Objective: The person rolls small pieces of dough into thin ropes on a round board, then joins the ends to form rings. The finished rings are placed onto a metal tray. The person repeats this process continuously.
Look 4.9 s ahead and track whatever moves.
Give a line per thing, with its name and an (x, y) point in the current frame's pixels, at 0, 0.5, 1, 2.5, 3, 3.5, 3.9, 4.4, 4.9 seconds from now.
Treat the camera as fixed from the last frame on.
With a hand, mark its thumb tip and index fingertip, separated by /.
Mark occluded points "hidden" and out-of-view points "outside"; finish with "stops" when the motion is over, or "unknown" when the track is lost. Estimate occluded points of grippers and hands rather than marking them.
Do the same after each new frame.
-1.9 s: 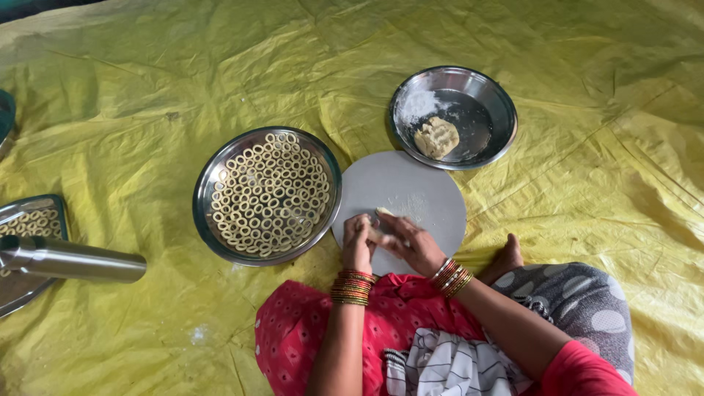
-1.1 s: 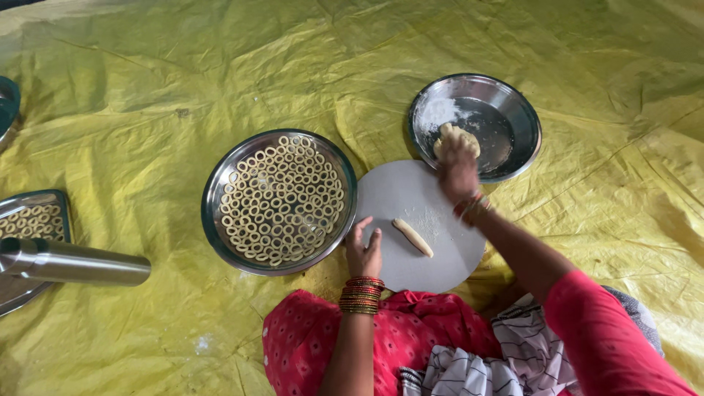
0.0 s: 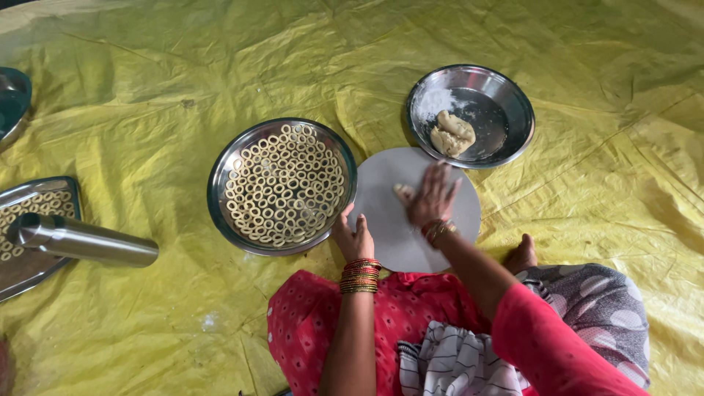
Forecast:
long dough rope: (425, 204) (424, 206) (430, 194) (434, 202) (413, 239) (420, 245) (439, 229) (411, 226) (411, 226)
short thin dough piece: hidden hidden hidden hidden hidden (402, 240) (372, 221) (385, 212) (449, 123)
left hand: (361, 216)/(350, 205) (361, 209)/(350, 199) (366, 202)/(353, 191) (358, 203)/(344, 197) (393, 234)/(395, 215) (417, 244)/(413, 224) (372, 223)/(365, 205) (374, 210)/(360, 194) (370, 207)/(344, 189)
right hand: (402, 187)/(433, 164) (427, 220)/(418, 203) (386, 177)/(415, 146) (403, 176)/(437, 146) (421, 247)/(423, 234) (422, 251)/(428, 228) (428, 230)/(432, 208) (404, 213)/(393, 209) (461, 136)/(458, 114)

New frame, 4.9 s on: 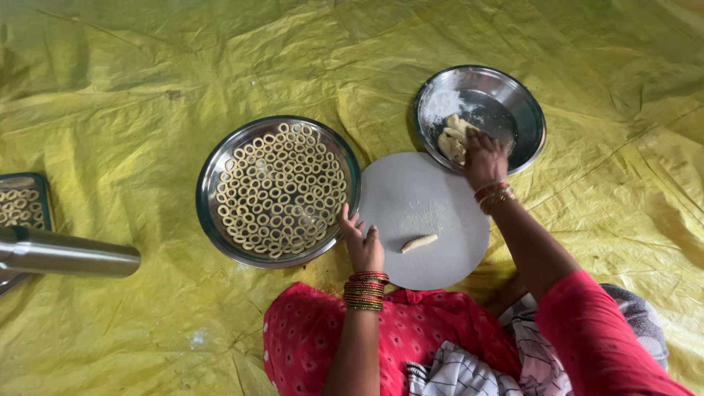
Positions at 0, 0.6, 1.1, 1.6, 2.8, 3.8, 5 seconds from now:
long dough rope: (419, 242) (414, 195) (411, 206) (405, 234) (411, 258) (443, 200) (439, 197)
left hand: (373, 225)/(345, 204) (370, 222)/(339, 204) (365, 218)/(334, 206) (366, 225)/(336, 209) (366, 224)/(334, 211) (370, 216)/(338, 207) (363, 212)/(335, 208)
right hand: (469, 150)/(466, 127) (381, 164)/(412, 135) (381, 196)/(407, 161) (390, 249)/(397, 210) (416, 262)/(405, 253) (397, 167)/(431, 140) (404, 167)/(438, 142)

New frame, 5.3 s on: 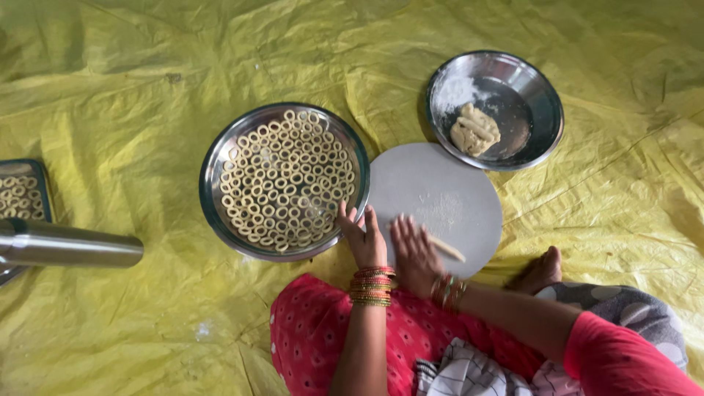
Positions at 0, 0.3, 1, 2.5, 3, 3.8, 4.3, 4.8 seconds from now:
long dough rope: (429, 239) (445, 199) (438, 228) (457, 209) (456, 210) (432, 222) (429, 224) (463, 220)
right hand: (389, 257)/(397, 214) (414, 169)/(453, 144) (411, 236)/(441, 200) (454, 197)/(494, 173) (447, 206)/(487, 177) (420, 245)/(444, 208) (404, 268)/(422, 223) (461, 233)/(476, 208)

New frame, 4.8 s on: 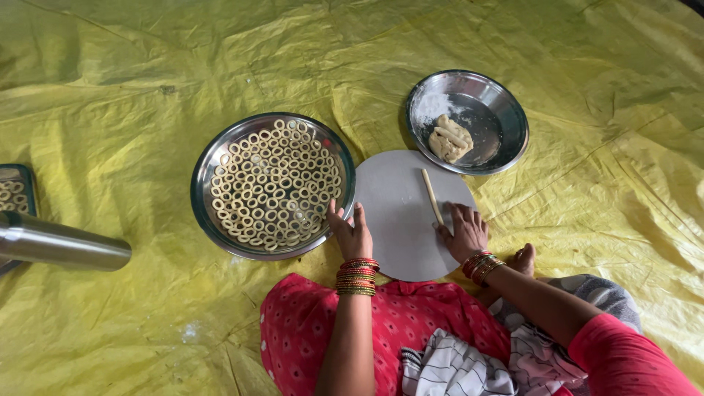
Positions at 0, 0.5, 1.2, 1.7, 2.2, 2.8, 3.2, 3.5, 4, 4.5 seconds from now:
long dough rope: (438, 215) (438, 218) (415, 214) (419, 209) (414, 220) (412, 216) (411, 213) (403, 216) (410, 208) (408, 207)
right hand: (437, 226)/(449, 203) (448, 159)/(483, 149) (392, 189)/(427, 174) (403, 182)/(436, 168) (375, 196)/(392, 161) (374, 202)/(393, 160) (370, 200)/(388, 163) (371, 208)/(383, 166) (366, 199)/(383, 160) (367, 195)/(382, 161)

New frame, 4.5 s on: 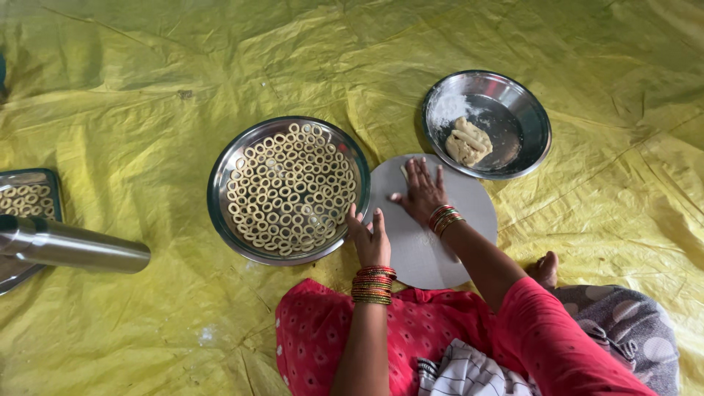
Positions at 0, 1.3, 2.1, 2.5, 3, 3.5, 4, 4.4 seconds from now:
long dough rope: (428, 213) (433, 215) (434, 225) (423, 217) (413, 213) (415, 215) (423, 216) (424, 225)
left hand: (377, 208)/(351, 203) (374, 212)/(347, 206) (373, 230)/(352, 221) (387, 234)/(363, 217) (464, 271)/(466, 223) (462, 276)/(447, 227) (478, 271)/(464, 224) (482, 268)/(470, 221)
right hand: (385, 200)/(401, 166) (444, 250)/(461, 234) (448, 257)/(455, 253) (479, 228)/(488, 214) (503, 189)/(524, 171) (496, 179)/(499, 165) (509, 168)/(503, 160) (504, 171)/(497, 165)

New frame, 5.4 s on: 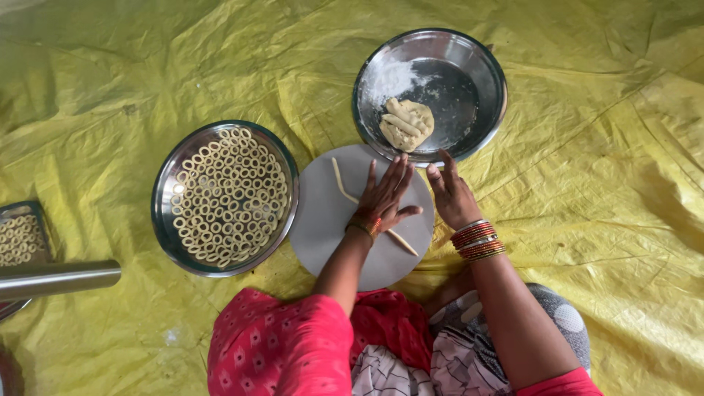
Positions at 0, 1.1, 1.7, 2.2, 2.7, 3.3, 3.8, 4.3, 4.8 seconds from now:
long dough rope: (366, 210) (353, 230) (354, 224) (366, 213) (358, 222) (364, 219) (375, 206) (370, 216) (370, 219)
left hand: (422, 212)/(410, 163) (371, 250)/(361, 199) (375, 233)/(359, 187) (401, 202)/(384, 156) (382, 223)/(372, 179) (376, 247)/(364, 198) (396, 220)/(383, 174) (381, 240)/(373, 191) (380, 260)/(370, 209)
right hand: (430, 168)/(441, 150) (418, 177)/(430, 155) (413, 179)/(425, 156) (410, 182)/(421, 161) (406, 185)/(416, 161) (408, 185)/(419, 162) (408, 187)/(418, 165) (403, 189)/(413, 167) (403, 192)/(410, 172)

